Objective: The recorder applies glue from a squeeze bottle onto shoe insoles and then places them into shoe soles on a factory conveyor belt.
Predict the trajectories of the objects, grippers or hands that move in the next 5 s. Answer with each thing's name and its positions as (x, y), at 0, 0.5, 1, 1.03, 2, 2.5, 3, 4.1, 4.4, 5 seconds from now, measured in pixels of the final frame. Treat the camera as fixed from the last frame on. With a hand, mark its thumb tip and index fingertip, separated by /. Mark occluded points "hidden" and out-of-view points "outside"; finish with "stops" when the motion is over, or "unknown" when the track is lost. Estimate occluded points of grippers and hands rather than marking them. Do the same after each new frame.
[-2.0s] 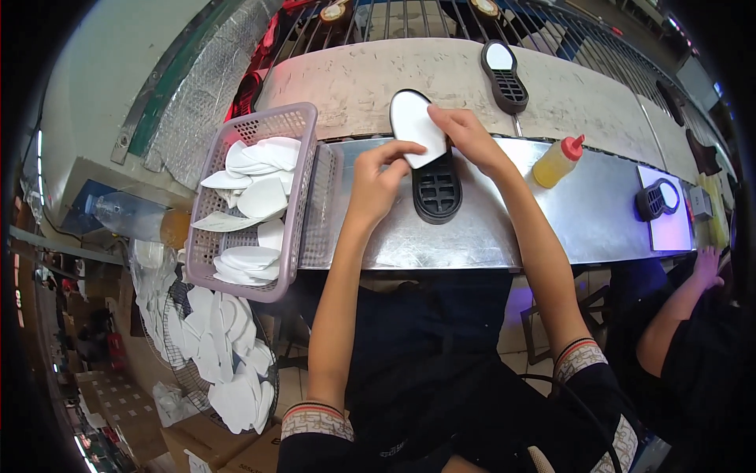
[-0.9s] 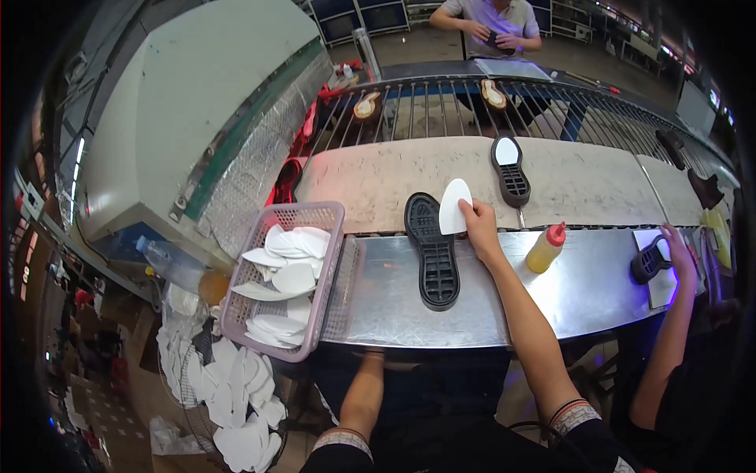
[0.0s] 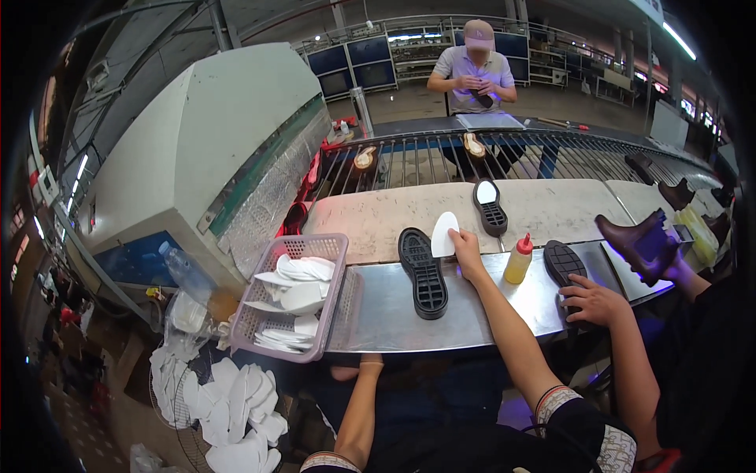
white foam half insole: (444, 235) (440, 226) (442, 232) (442, 230) (441, 231) (434, 230) (404, 227) (414, 243) (417, 245) (426, 253)
red-capped glue squeeze bottle: (519, 260) (519, 260) (519, 260) (519, 260) (519, 260) (519, 260) (519, 260) (479, 221) (434, 216) (436, 226)
left hand: (389, 354)/(384, 326) (383, 345)/(380, 336) (402, 357)/(401, 345) (403, 356)/(400, 344) (401, 364)/(399, 352) (430, 416)/(442, 406) (410, 238)/(406, 235) (401, 224)/(419, 226) (406, 226)/(423, 226) (416, 234)/(436, 233)
right hand: (449, 229)/(444, 237) (446, 221)/(442, 230) (447, 227)/(443, 235) (448, 227)/(443, 235) (447, 227)/(443, 237) (443, 227)/(436, 233) (438, 238)/(435, 236) (495, 209)/(485, 210) (446, 209)/(447, 198) (456, 245)/(443, 210)

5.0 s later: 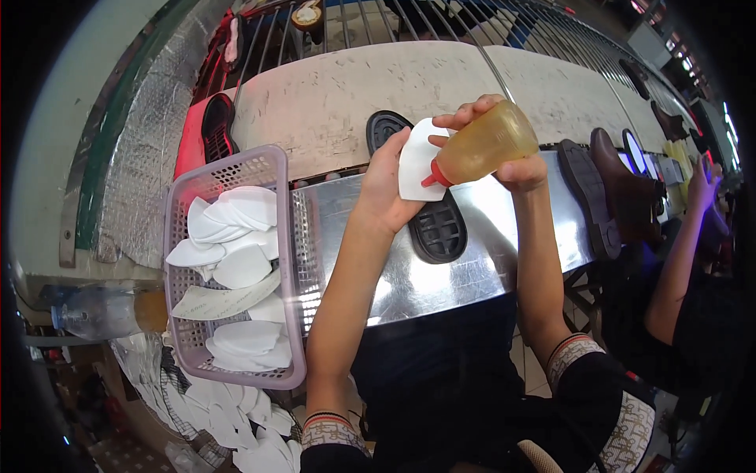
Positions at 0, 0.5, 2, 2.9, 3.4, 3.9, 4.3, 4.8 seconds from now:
white foam half insole: (422, 161) (460, 182) (413, 144) (409, 149) stops
black rubber shoe sole: (428, 208) (428, 208) (428, 208) (425, 189) (424, 185) (408, 195) (409, 194) (397, 194)
red-capped glue squeeze bottle: (482, 145) (529, 109) (513, 120) (506, 115) (512, 114) (515, 116) (516, 170) (517, 178)
left hand: (403, 130)/(435, 128) (437, 137)/(477, 143) (410, 180)/(376, 126) (417, 152)/(391, 120) (404, 163)/(370, 126) (405, 172)/(387, 125) (407, 169)/(383, 119) (391, 141)/(392, 118)
right hand: (500, 172)/(471, 103) (542, 123)/(535, 75) (507, 115)/(496, 111) (503, 115)/(497, 103) (505, 117)/(494, 107) (499, 116)/(496, 110) (506, 167)/(497, 162) (538, 224)/(527, 213)

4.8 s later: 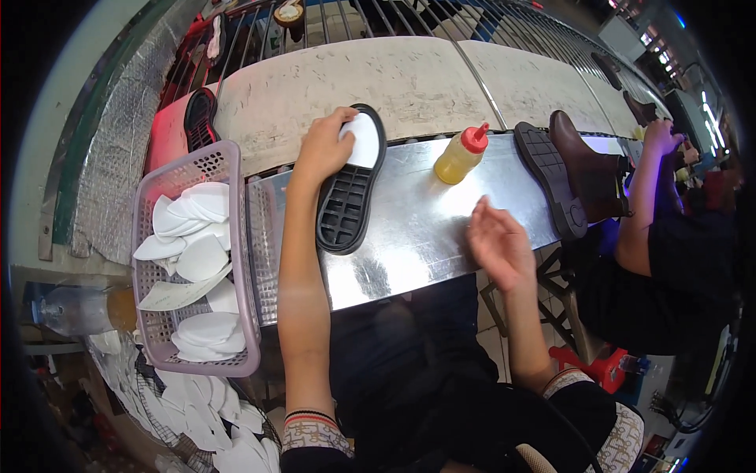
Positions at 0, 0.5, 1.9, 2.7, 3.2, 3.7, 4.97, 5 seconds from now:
white foam half insole: (361, 140) (373, 135) (350, 6) (383, 11) stops
black rubber shoe sole: (351, 180) (360, 175) (355, 12) (394, 23) stops
black rubber shoe sole: (200, 119) (200, 119) (200, 119) (265, 87) (393, 199) (383, 228) stops
left hand: (351, 133)/(352, 111) (355, 163)/(353, 121) (371, 39)/(353, 32) (265, 93)/(258, 98) (392, 272)/(382, 223) (231, 342)/(220, 320) (378, 158)/(365, 131) (377, 154)/(362, 126)
right hand: (498, 207)/(487, 197) (479, 116)/(479, 103) (467, 116)/(460, 117) (463, 107)/(455, 106) (477, 100)/(470, 100) (475, 101)/(472, 89) (509, 153)/(503, 153) (509, 153)/(502, 153)

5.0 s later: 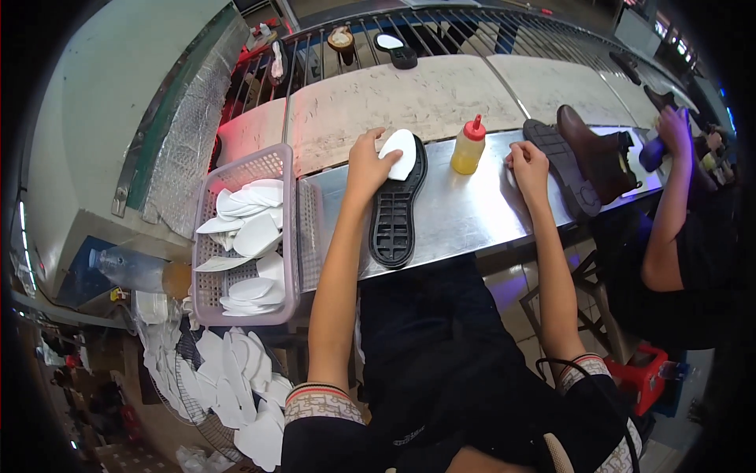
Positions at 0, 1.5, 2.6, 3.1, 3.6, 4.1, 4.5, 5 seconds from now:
red-capped glue squeeze bottle: (469, 147) (469, 147) (424, 136) (427, 103) (476, 126) (474, 127) (462, 127) (495, 128)
white foam half insole: (398, 155) (386, 158) (391, 160) (409, 170) (394, 157) (402, 165) (401, 166) (408, 163)
left hand: (401, 153)/(388, 132) (377, 141)/(391, 133) (371, 139)/(399, 131) (387, 141)/(420, 134) (392, 137)/(387, 117) (412, 158)/(395, 141) (397, 176)/(384, 162) (398, 177)/(400, 158)
right hand: (516, 146)/(512, 148) (508, 165)/(465, 165) (419, 151)/(424, 109) (427, 117)/(417, 84) (498, 119)/(474, 119) (498, 120)/(472, 119) (492, 121)/(466, 116) (510, 131)/(483, 115)

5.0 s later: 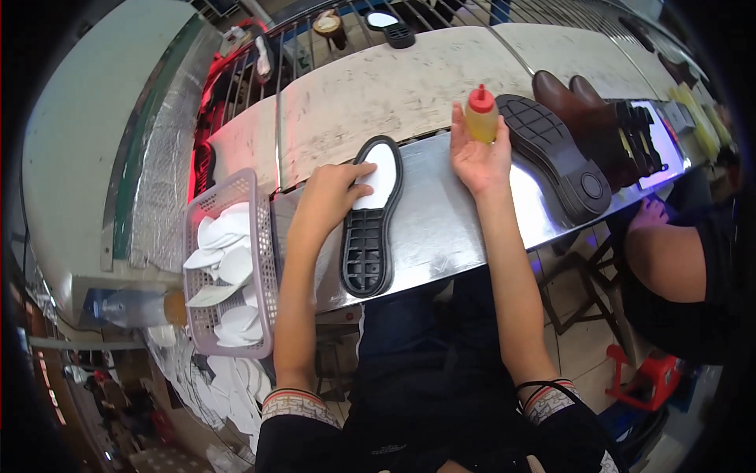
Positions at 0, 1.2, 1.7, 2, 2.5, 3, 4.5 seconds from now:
red-capped glue squeeze bottle: (481, 116) (482, 156) (385, 131) (380, 136) (385, 132) (383, 126) (390, 127)
black rubber shoe sole: (371, 216) (366, 93) stops
white foam half insole: (377, 176) (361, 78) stops
left hand: (368, 193)/(370, 169) (419, 150)/(419, 133) (383, 125)/(394, 121) (383, 127)/(386, 121) (378, 119)/(382, 103) (379, 126)/(375, 109) (357, 121)/(358, 116)
right hand: (499, 118)/(463, 103) (467, 167)/(495, 151) (396, 137)/(383, 143) (390, 150)/(380, 143) (378, 140)/(392, 121) (384, 139)/(398, 115) (402, 121)/(384, 122)

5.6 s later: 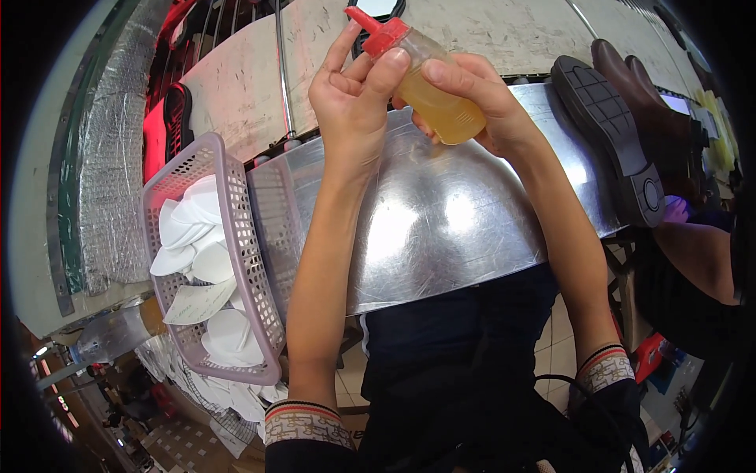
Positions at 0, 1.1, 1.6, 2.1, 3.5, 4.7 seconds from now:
red-capped glue squeeze bottle: (425, 83) (408, 103) (393, 97) (416, 88) (378, 76) (405, 64)
left hand: (403, 53)/(362, 26) (385, 72)/(368, 45) (405, 67)/(376, 41) (415, 67)/(378, 31) (356, 55)/(341, 39) (354, 56)/(361, 57)
right hand: (430, 70)/(403, 94) (392, 114)/(392, 120) (396, 139)/(391, 87) (409, 126)/(407, 101) (384, 106)/(402, 70) (393, 93)/(418, 52)

